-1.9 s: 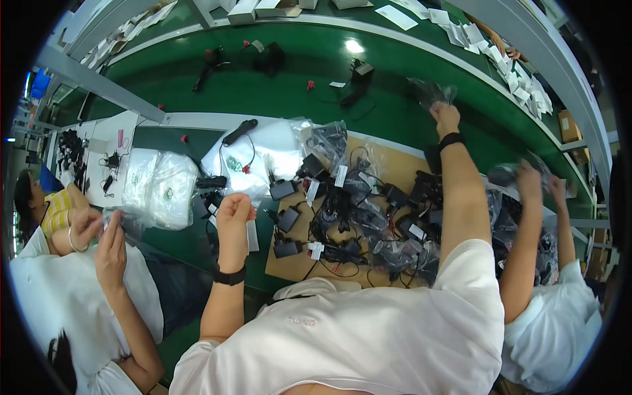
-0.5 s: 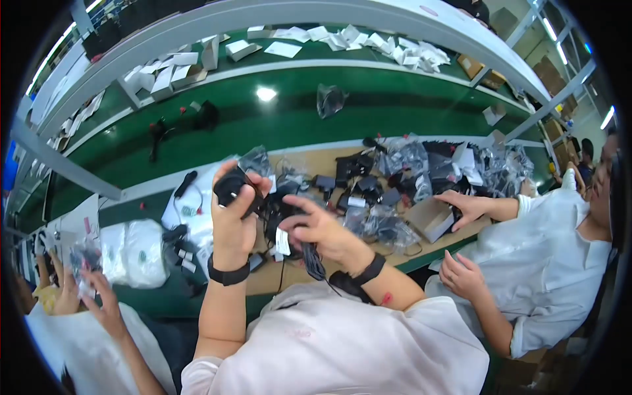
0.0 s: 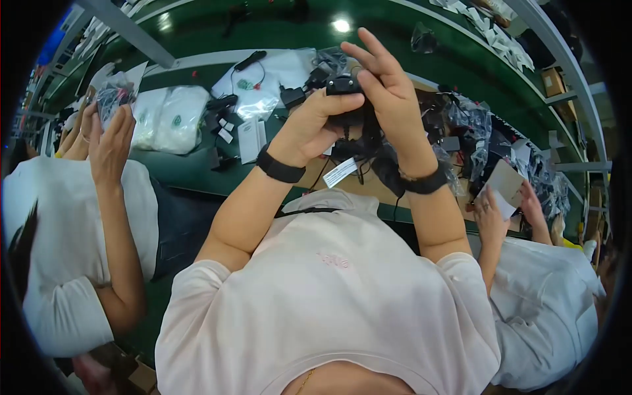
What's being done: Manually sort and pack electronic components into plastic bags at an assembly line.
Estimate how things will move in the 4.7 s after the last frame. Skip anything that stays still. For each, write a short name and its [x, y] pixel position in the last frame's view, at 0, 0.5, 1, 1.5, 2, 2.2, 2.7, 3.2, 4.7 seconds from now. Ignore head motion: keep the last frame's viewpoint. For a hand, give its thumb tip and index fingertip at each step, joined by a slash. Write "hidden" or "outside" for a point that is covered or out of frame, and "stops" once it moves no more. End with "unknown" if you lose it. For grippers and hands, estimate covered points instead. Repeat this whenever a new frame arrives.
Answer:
black power adapter with cable: [348, 99] [289, 70] [318, 108] [316, 118] [326, 122] [333, 125] [405, 123] [383, 130] [363, 141]
clear plastic bag: hidden hidden hidden hidden hidden hidden [254, 92] hidden [342, 112]
left hand: [355, 90]/[364, 84] [309, 72]/[308, 61] [335, 118]/[346, 109] [333, 122]/[331, 107] [349, 122]/[333, 107] [346, 123]/[334, 106] [272, 107]/[263, 98] [239, 88]/[236, 84] [334, 107]/[322, 110]
right hand: [362, 74]/[368, 30] [388, 103]/[373, 100] [377, 97]/[364, 88] [348, 127]/[339, 117] [347, 124]/[345, 106] [339, 132]/[347, 103] [402, 123]/[396, 108] [388, 129]/[393, 108] [376, 151]/[367, 116]

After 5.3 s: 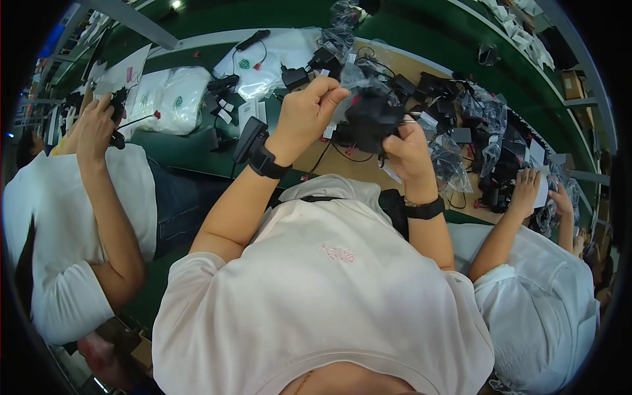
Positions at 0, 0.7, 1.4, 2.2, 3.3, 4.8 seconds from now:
black power adapter with cable: [373, 120] [395, 154] [360, 137] [367, 111] [391, 89] [365, 117]
clear plastic bag: [357, 87] [346, 103] [359, 91] [355, 67] [343, 62] [346, 84]
left hand: [346, 93]/[338, 90] [341, 82]/[337, 86] [354, 95]/[345, 90] [343, 101]/[343, 94] [367, 104]/[369, 97] [361, 114]/[364, 109]
right hand: [388, 142]/[374, 110] [401, 164]/[382, 110] [369, 148]/[361, 116] [382, 108]/[374, 94] [383, 86]/[393, 73] [378, 110]/[369, 81]

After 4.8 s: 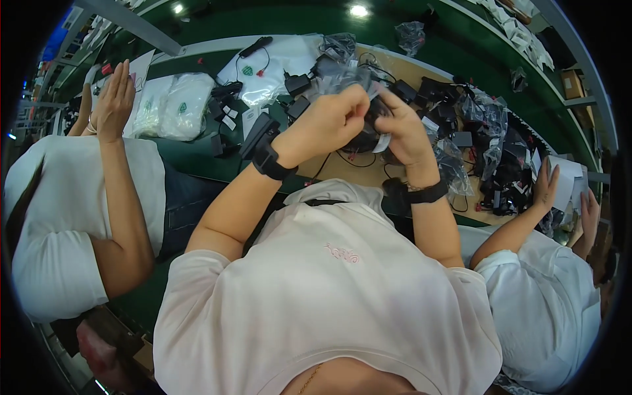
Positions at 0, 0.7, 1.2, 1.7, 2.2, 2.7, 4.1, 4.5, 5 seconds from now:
black power adapter with cable: [365, 123] [358, 127] [344, 108] [340, 61] [324, 34] [340, 29] [408, 27] [429, 29] [429, 29]
clear plastic bag: [346, 91] [352, 86] [346, 99] [341, 52] [325, 33] [340, 25] [406, 29] [429, 29] [429, 29]
left hand: [361, 120]/[364, 115] [366, 111]/[363, 104] [330, 78]/[332, 68] [346, 14]/[345, 17] [326, 33]/[339, 39] [350, 39]/[326, 35] [291, 58]/[286, 56] [454, 95]/[470, 80] [381, 113]/[401, 58]
right hand: [378, 116]/[368, 88] [357, 108]/[360, 79] [374, 98]/[380, 71] [361, 36]/[366, 25] [353, 60]/[349, 51] [346, 66]/[362, 33] [406, 35]/[417, 37] [401, 74]/[409, 63] [476, 50]/[483, 54]

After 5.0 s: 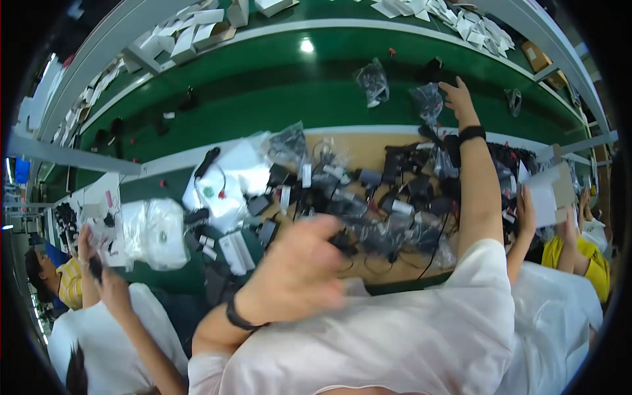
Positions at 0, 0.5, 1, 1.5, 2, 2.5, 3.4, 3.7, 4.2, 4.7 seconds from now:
black power adapter with cable: [431, 69] [400, 30] [260, 219] [223, 256] [281, 253] [221, 247] [273, 258] [275, 256] [278, 260] [285, 253]
left hand: [333, 298]/[337, 264] [293, 194]/[297, 183] [242, 227]/[255, 213] [239, 248]/[240, 244] [298, 273]/[282, 239] [255, 262]/[212, 243] [285, 277]/[265, 250] [290, 261]/[270, 242] [304, 279]/[265, 246] [302, 280]/[267, 252]
right hand: [440, 83]/[448, 81] [421, 48]/[416, 52] [318, 265]/[327, 255] [323, 320]/[313, 298] [305, 265]/[303, 242] [306, 279]/[292, 287] [322, 266]/[307, 251] [315, 273]/[300, 255] [301, 279]/[298, 257] [320, 248]/[319, 213]

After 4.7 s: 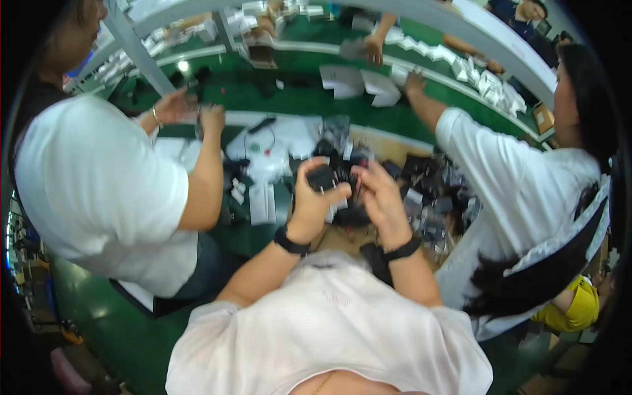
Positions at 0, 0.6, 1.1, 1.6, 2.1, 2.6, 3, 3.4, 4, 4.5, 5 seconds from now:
black power adapter with cable: [330, 178] [327, 172] [345, 169] [356, 181] [394, 192] [383, 186] [378, 189] [376, 187] [348, 177] [307, 144] [315, 151]
clear plastic bag: hidden hidden hidden hidden [266, 153] [261, 153] [261, 142] [254, 145] [259, 161] [290, 152] [297, 157]
left hand: [347, 187]/[323, 160] [347, 174]/[319, 155] [358, 179]/[342, 159] [368, 194]/[356, 172] [274, 172]/[269, 164] [268, 170]/[267, 166] [256, 158]/[254, 154] [263, 156]/[255, 162] [251, 160]/[247, 164] [301, 171]/[291, 167] [308, 177]/[294, 170]
right hand: [362, 174]/[362, 158] [355, 196]/[353, 172] [362, 182]/[369, 156] [354, 204]/[368, 174] [405, 193]/[399, 189] [394, 192]/[394, 182] [390, 190]/[390, 179] [383, 189]/[386, 177] [356, 178]/[359, 167] [318, 145]/[314, 138] [328, 154]/[323, 146]

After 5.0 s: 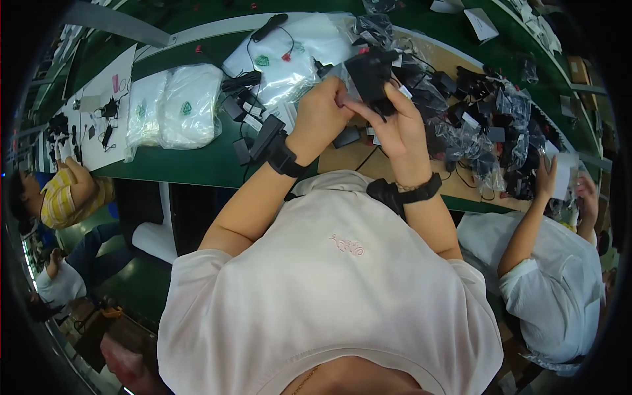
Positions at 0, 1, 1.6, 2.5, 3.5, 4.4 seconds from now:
black power adapter with cable: [370, 77] [382, 110] [392, 108] [397, 102] [396, 109] [455, 11]
clear plastic bag: [341, 81] [362, 116] [362, 82] [377, 66] [397, 107] [455, 11]
left hand: [355, 105]/[335, 96] [348, 78]/[339, 76] [364, 99]/[362, 94] [369, 111]/[366, 107] [379, 72]/[378, 76] unknown
right hand: [392, 86]/[381, 68] [395, 141]/[393, 89] [402, 117]/[397, 90] [399, 97]/[396, 91] [409, 97]/[403, 86] [482, 14]/[487, 19]

